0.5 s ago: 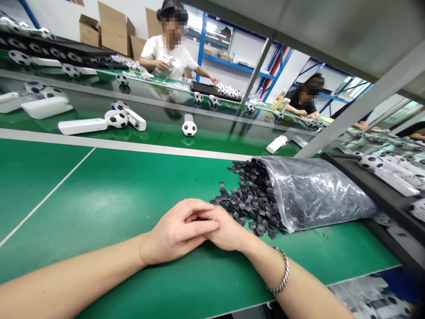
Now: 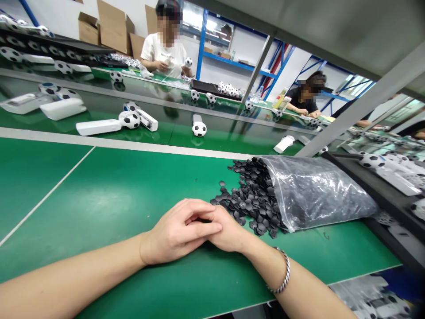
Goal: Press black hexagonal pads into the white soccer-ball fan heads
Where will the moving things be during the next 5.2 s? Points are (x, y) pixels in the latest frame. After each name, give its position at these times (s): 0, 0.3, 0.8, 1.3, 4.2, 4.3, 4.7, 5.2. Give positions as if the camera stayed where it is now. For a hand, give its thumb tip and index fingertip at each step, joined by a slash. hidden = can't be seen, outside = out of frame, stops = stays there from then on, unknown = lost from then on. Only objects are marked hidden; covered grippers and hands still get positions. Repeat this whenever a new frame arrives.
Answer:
white soccer-ball handheld fan: (31, 100) (31, 100) (31, 100) (31, 100) (149, 116) (151, 116) (163, 175) (166, 189)
left hand: (205, 232)/(221, 229) (206, 230)/(224, 227) (204, 231)/(223, 231) (204, 229)/(225, 227) (152, 122)/(145, 114) (151, 121)/(145, 115) (134, 173)/(151, 182) (141, 180)/(138, 188)
right hand: (194, 227)/(182, 229) (193, 227)/(183, 230) (194, 215)/(187, 217) (199, 207)/(196, 211) unknown

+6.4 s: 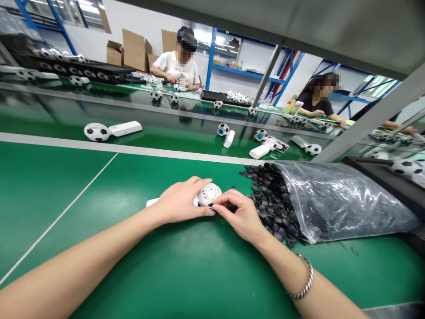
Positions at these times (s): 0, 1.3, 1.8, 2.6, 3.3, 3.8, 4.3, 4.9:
white soccer-ball handheld fan: (195, 198) (193, 188) (197, 185) (197, 184) (197, 185) (201, 187) stops
black hexagonal pad: hidden hidden (225, 193) (208, 206) (208, 205) hidden hidden hidden
left hand: (214, 213)/(214, 180) (190, 191)/(211, 181) (189, 190)/(213, 181) (211, 212)/(214, 182) (210, 209)/(213, 185) (210, 218)/(217, 190) (208, 212)/(219, 193) (214, 217)/(220, 194)
right hand: (216, 206)/(214, 207) (235, 188)/(234, 185) (227, 194)/(224, 193) (211, 206)/(211, 205) (210, 204)/(213, 190) (235, 193)/(236, 192) (237, 190)/(232, 188) (217, 206)/(217, 204)

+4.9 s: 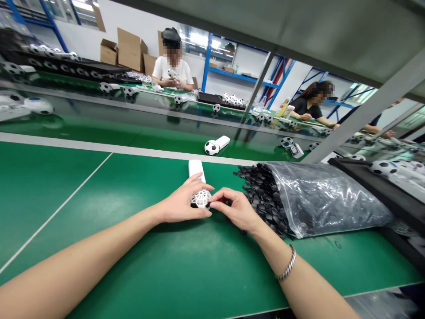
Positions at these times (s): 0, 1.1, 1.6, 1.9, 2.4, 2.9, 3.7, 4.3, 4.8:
white soccer-ball handheld fan: (199, 186) (199, 185) (198, 185) (199, 185) (202, 186) (205, 181) (213, 188) stops
black hexagonal pad: hidden hidden hidden hidden hidden (219, 206) (211, 199) (210, 197) (207, 200)
left hand: (208, 214)/(214, 192) (207, 209)/(215, 192) (210, 210)/(213, 194) (210, 210)/(213, 193) (207, 210)/(216, 194) (201, 203)/(208, 180) (203, 205)/(209, 185) stops
right hand: (211, 204)/(211, 202) (210, 205)/(213, 200) (211, 206)/(212, 203) (211, 205)/(214, 203) (212, 201)/(217, 199) (218, 211)/(218, 205) (215, 202)/(210, 196) stops

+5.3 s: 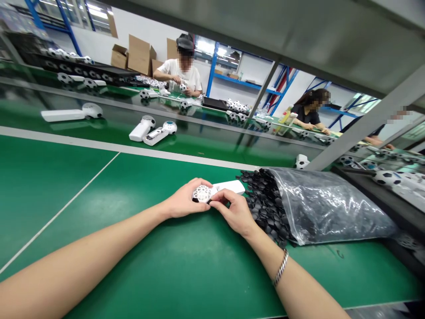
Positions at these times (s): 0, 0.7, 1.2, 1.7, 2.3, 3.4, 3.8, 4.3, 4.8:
white soccer-ball handheld fan: (217, 190) (215, 189) (207, 185) (205, 189) (225, 144) (263, 141) stops
white soccer-ball fan with open handle: (160, 133) (160, 133) (160, 133) (160, 133) (160, 133) (227, 148) (116, 173) (89, 177) (89, 177)
white soccer-ball handheld fan: (73, 113) (73, 113) (73, 113) (73, 113) (73, 113) (73, 113) (73, 113) (73, 113) (189, 125)
left hand: (208, 206)/(212, 189) (207, 201)/(209, 184) (194, 177)/(199, 175) (189, 174)/(198, 180) (187, 165)/(202, 174) (226, 155)/(225, 142) (108, 184)/(112, 163) (162, 146)/(157, 129) (179, 139)/(170, 138)
right hand: (212, 203)/(212, 200) (212, 199)/(218, 191) (230, 191)/(228, 176) (225, 196)/(227, 186) (242, 143)/(235, 151) (229, 207)/(228, 203) (232, 207)/(226, 209) (232, 206)/(221, 202) (234, 205)/(226, 203)

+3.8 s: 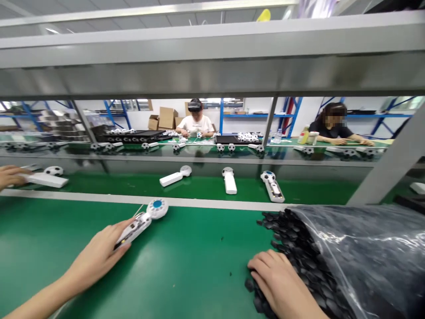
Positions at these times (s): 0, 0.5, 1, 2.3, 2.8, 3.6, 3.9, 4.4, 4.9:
white soccer-ball fan with open handle: (140, 224) (119, 230) stops
white soccer-ball handheld fan: (176, 176) (176, 176) (197, 175) (196, 265) (197, 263) (198, 255) stops
black hexagonal pad: hidden hidden hidden hidden hidden hidden (248, 261) (234, 252) (220, 267)
left hand: (130, 241)/(135, 218) (177, 195)/(174, 179) (195, 183)/(187, 182) (222, 273)/(222, 231) (222, 269)/(222, 232) (202, 254)/(223, 239) (201, 251)/(225, 238) (203, 260)/(225, 238) (227, 280)/(224, 239)
right hand: (257, 271)/(250, 273) (256, 268)/(242, 262) (259, 266)/(249, 263) (225, 271)/(221, 268) (223, 266)/(229, 258) (249, 258)/(250, 257) (249, 262)/(251, 261) (239, 255)/(236, 252) (226, 270)/(227, 269)

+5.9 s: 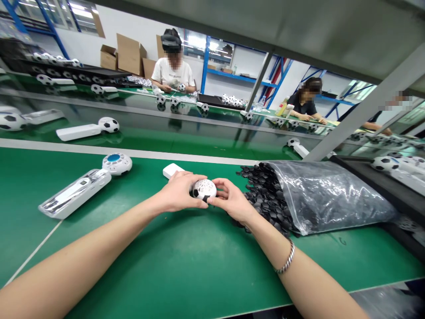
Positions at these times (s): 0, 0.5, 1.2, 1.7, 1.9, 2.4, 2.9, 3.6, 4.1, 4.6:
white soccer-ball handheld fan: (193, 184) (193, 184) (193, 184) (201, 185) (203, 186) (205, 187) (205, 184) (204, 184) (203, 181) (209, 185)
black hexagonal pad: hidden hidden hidden (222, 193) (222, 191) (215, 191) (216, 192) (208, 201) (208, 199) hidden
left hand: (207, 206)/(207, 180) (207, 204)/(206, 183) (208, 201)/(206, 181) (209, 212)/(213, 184) (207, 211)/(214, 187) (204, 209)/(213, 187) (209, 207)/(213, 185) (208, 206)/(214, 187) (208, 205)/(213, 187) (206, 205)/(209, 182)
right hand: (208, 200)/(213, 184) (208, 198)/(210, 184) (209, 196)/(209, 184) (223, 196)/(222, 192) (223, 192)/(221, 191) (219, 194)/(214, 193) (221, 193)/(217, 192) (210, 201)/(214, 198) (210, 195)/(214, 196) (239, 194)/(238, 195)

